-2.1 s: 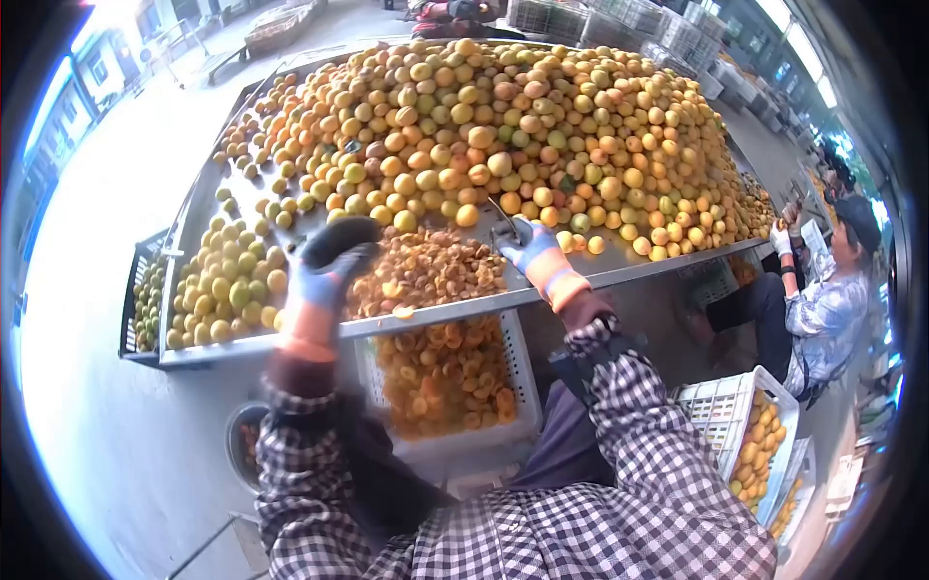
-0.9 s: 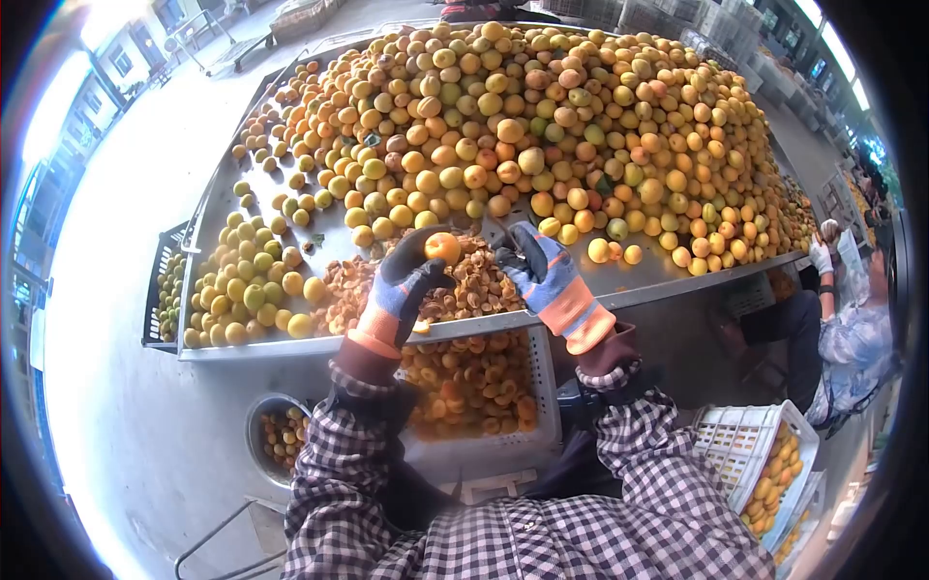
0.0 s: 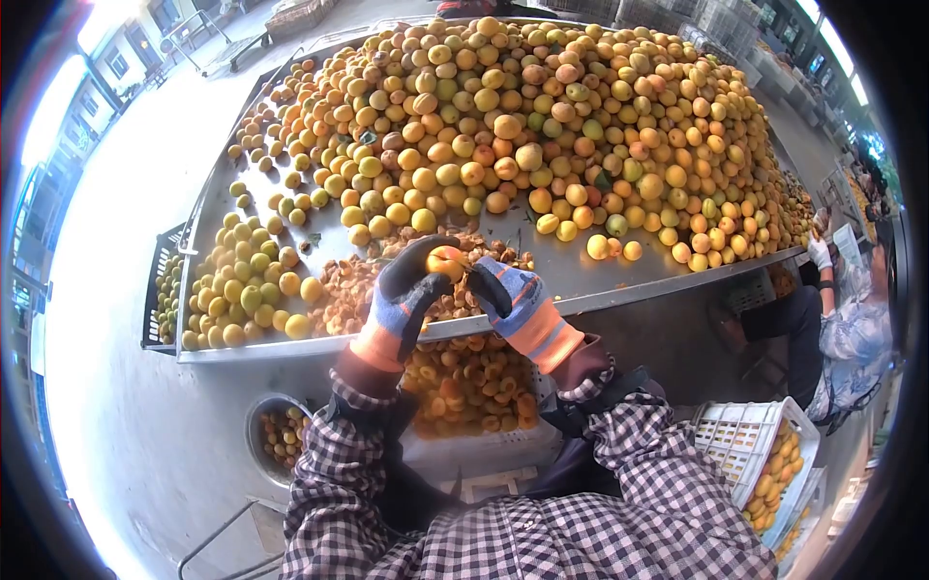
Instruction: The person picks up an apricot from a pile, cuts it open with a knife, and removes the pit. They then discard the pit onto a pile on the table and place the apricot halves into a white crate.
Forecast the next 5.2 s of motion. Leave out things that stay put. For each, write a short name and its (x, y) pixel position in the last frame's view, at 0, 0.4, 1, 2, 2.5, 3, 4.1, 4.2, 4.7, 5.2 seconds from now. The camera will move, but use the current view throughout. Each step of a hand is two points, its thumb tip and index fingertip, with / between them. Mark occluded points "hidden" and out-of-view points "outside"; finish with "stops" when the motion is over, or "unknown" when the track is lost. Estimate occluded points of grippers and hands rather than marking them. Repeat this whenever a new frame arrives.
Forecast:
curved knife: (467, 268) (473, 265) (467, 267) (465, 271) hidden hidden (607, 215) (603, 218) (592, 200) (567, 204)
small orange apricot: (446, 262) (439, 260) (444, 255) (447, 258) (469, 262) (463, 264) (503, 300) (503, 299) (493, 296) hidden
left hand: (450, 278)/(448, 243) (452, 283)/(444, 244) (440, 261)/(456, 243) (426, 250)/(464, 257) (472, 264)/(472, 251) (467, 268)/(466, 251) (518, 310)/(521, 285) (518, 309)/(520, 283) (511, 309)/(506, 286) (497, 304)/(501, 280)
right hand: (478, 296)/(470, 266) (487, 293)/(480, 261) (461, 304)/(467, 275) (464, 302)/(471, 287) (480, 292)/(490, 239) (467, 299)/(471, 248) (585, 216)/(563, 204) (578, 219)/(558, 208) (564, 211)/(546, 202) (536, 219)/(525, 206)

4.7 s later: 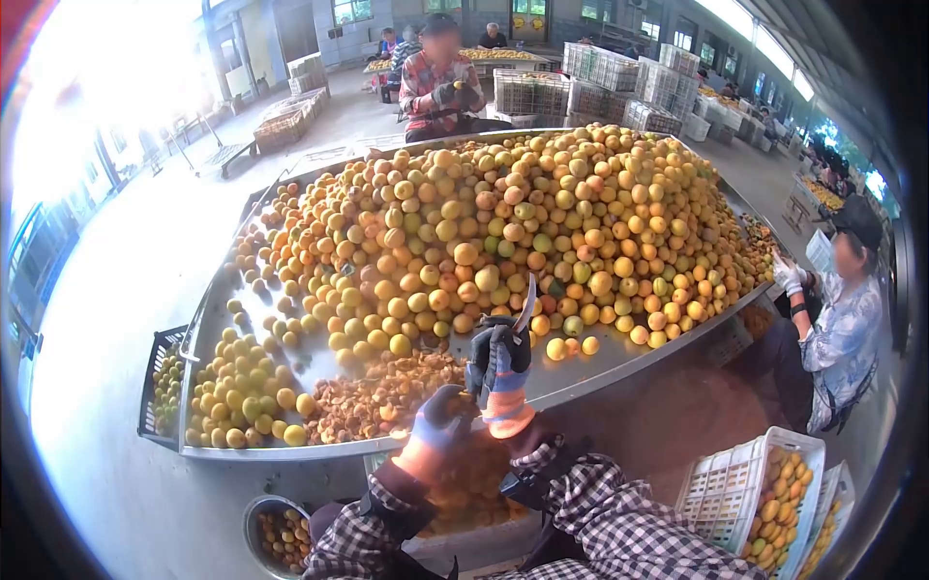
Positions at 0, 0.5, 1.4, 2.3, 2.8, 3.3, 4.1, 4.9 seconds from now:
curved knife: (524, 316) (503, 323) (514, 335) (515, 310) (485, 317) (464, 315) (452, 358) (439, 382)
small yellow-brown apricot: (463, 323) (463, 323) (463, 323) (463, 323) (463, 323) (462, 336) (418, 370) (420, 379)
left hand: (472, 411)/(467, 392) (461, 408)/(464, 388) (462, 405)/(468, 386) (430, 380)/(419, 372) (482, 444)/(495, 434) (456, 410)/(464, 401) (428, 382)/(422, 358) (426, 389)/(424, 367)
right hand: (499, 330)/(488, 323) (477, 340)/(471, 328) (500, 328)/(489, 343) (503, 313)/(493, 314) (467, 325)/(474, 316) (464, 345)/(470, 319) (452, 368)/(449, 355) (442, 407)/(437, 392)

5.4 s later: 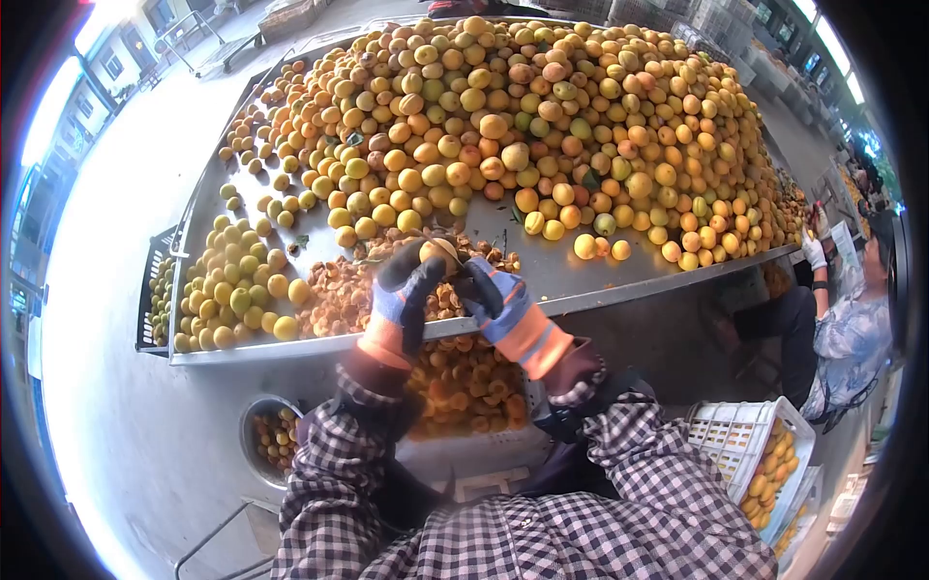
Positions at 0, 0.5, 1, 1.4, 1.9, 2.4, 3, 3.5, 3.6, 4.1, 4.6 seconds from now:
curved knife: (456, 261) (450, 254) (450, 251) (453, 253) (455, 256) hidden hidden hidden hidden hidden (585, 213)
small yellow-brown apricot: (438, 257) (436, 255) (443, 254) (442, 251) (443, 247) (449, 258) (454, 275) (454, 283) (454, 284) (465, 273) (471, 291)
left hand: (444, 266)/(447, 246) (438, 257)/(449, 239) (432, 251)/(456, 251) (443, 254)/(453, 256) (434, 245)/(454, 251) (457, 261)/(458, 260) (452, 280)/(461, 266) (450, 292)/(461, 274) (450, 294)/(461, 277) (454, 292)/(461, 262) (482, 303)/(488, 273)
right hand: (461, 296)/(459, 268) (454, 297)/(454, 274) (453, 293)/(453, 273) (456, 288)/(459, 276) (459, 287)/(471, 243) (459, 294)/(457, 256) (459, 311)/(457, 259) (463, 317)/(455, 271) (463, 318)/(455, 272) (478, 287)/(470, 247) (555, 222)/(543, 217)

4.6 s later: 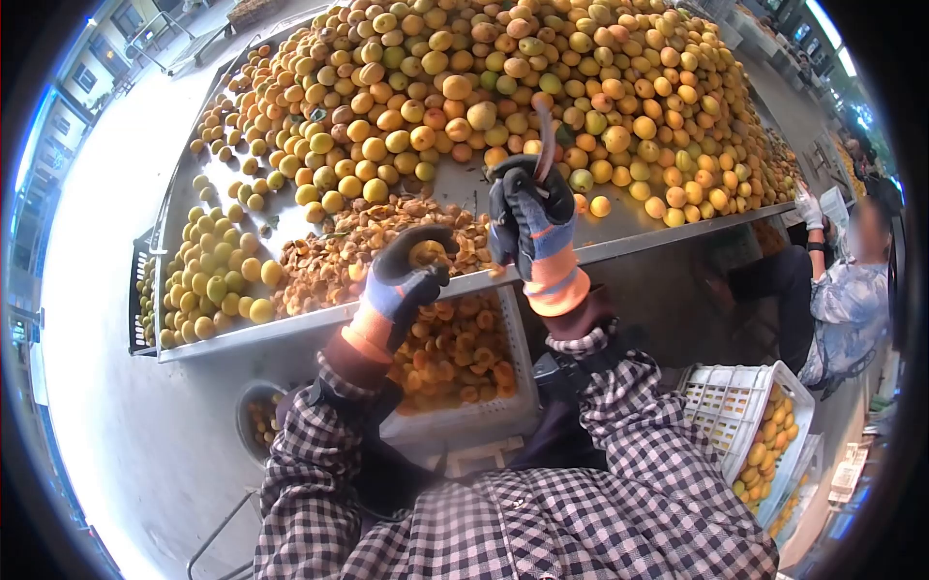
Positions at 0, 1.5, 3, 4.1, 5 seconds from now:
curved knife: (543, 162) (512, 156) hidden (558, 171) (444, 186)
large yellow apricot: (617, 138) (617, 138) hidden (536, 175) (399, 224)
left hand: (441, 267)/(447, 235) (441, 266)/(441, 235) (467, 326)/(483, 314) (471, 325)/(488, 318) (423, 254)/(393, 197)
right hand: (509, 174)/(497, 171) (495, 160)/(483, 166) (602, 128)/(616, 119) (540, 195)/(551, 156) (419, 232)/(417, 219)

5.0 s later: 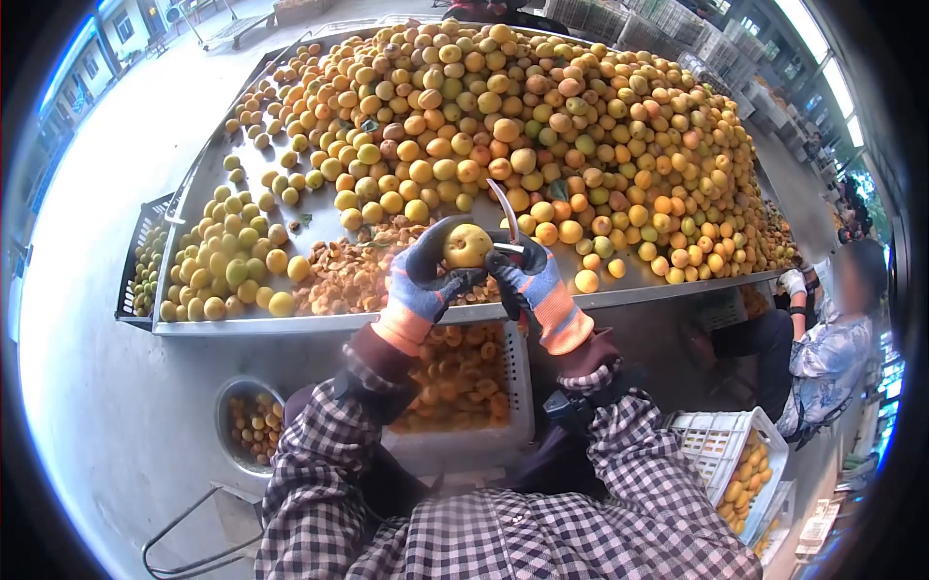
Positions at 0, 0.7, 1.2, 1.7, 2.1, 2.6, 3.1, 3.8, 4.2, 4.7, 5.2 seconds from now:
curved knife: (511, 220) (511, 229) (478, 261) (474, 272) (471, 268) (472, 266) (477, 266) (466, 267) (466, 266) (463, 268) (458, 264)
large yellow apricot: (467, 246) (475, 251) (447, 243) (451, 251) (462, 246) (476, 246) (482, 251) (473, 242) (481, 246) (476, 247) (473, 252)
left hand: (482, 277)/(461, 221) (488, 287)/(463, 228) (461, 277)/(442, 221) (463, 283)/(447, 229) (466, 272)/(453, 224) (446, 251)/(462, 236) (464, 259)/(476, 253) (453, 245)/(460, 242) (438, 233)/(470, 243) (465, 261)/(463, 237) (460, 256)/(454, 245)
right hand: (485, 257)/(480, 245) (495, 259)/(492, 246) (495, 295)/(492, 268) (488, 300)/(482, 282) (480, 300)/(478, 279) (480, 301)/(477, 277) (472, 300)/(477, 274) (471, 297)/(473, 280) (457, 291)/(463, 280) (468, 293)/(472, 277) (473, 288)/(484, 239)

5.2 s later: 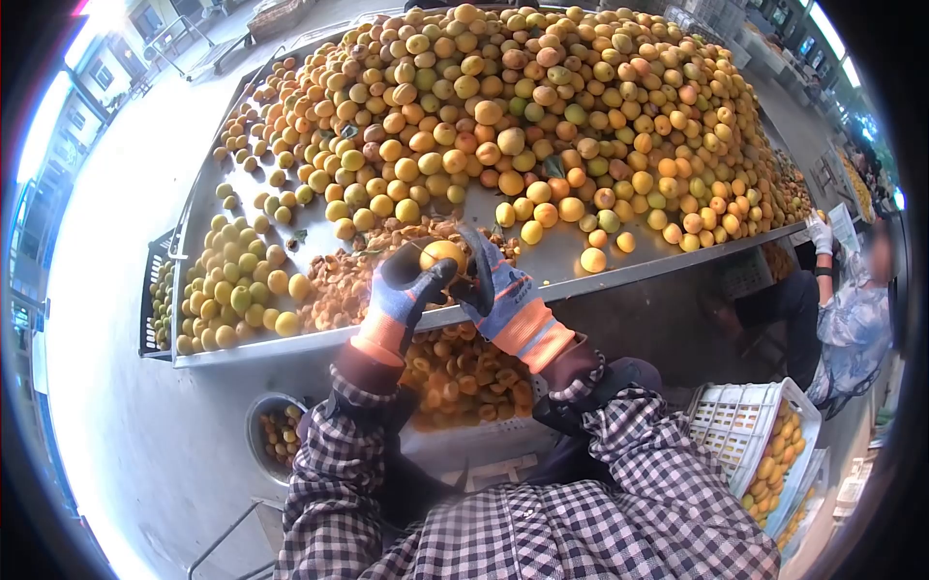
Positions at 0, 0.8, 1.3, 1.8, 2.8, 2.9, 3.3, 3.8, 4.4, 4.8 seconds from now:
curved knife: (444, 267) hidden hidden (434, 274) (466, 288) (471, 281) (469, 273) (453, 254) (456, 267) (446, 279)
large yellow apricot: (443, 260) (445, 271) (445, 286) (443, 271) (444, 276) (444, 277) (440, 273) (419, 254) (427, 263) (418, 274)
left hand: (443, 259)/(440, 245) (451, 286)/(438, 249) (452, 303)/(433, 262) (447, 282)/(446, 254) (441, 283)/(455, 258) (442, 283)/(456, 257) (437, 285)/(441, 254) (406, 265)/(417, 247) (400, 253)/(426, 253) (445, 299)/(425, 242)
right hand: (464, 289)/(468, 236) (455, 303)/(448, 246) (458, 322)/(444, 263) (447, 310)/(448, 234) (455, 291)/(445, 253) (455, 288)/(446, 256) (450, 281)/(444, 254) (470, 282)/(466, 263) (476, 295)/(469, 269) (461, 309)/(456, 282)

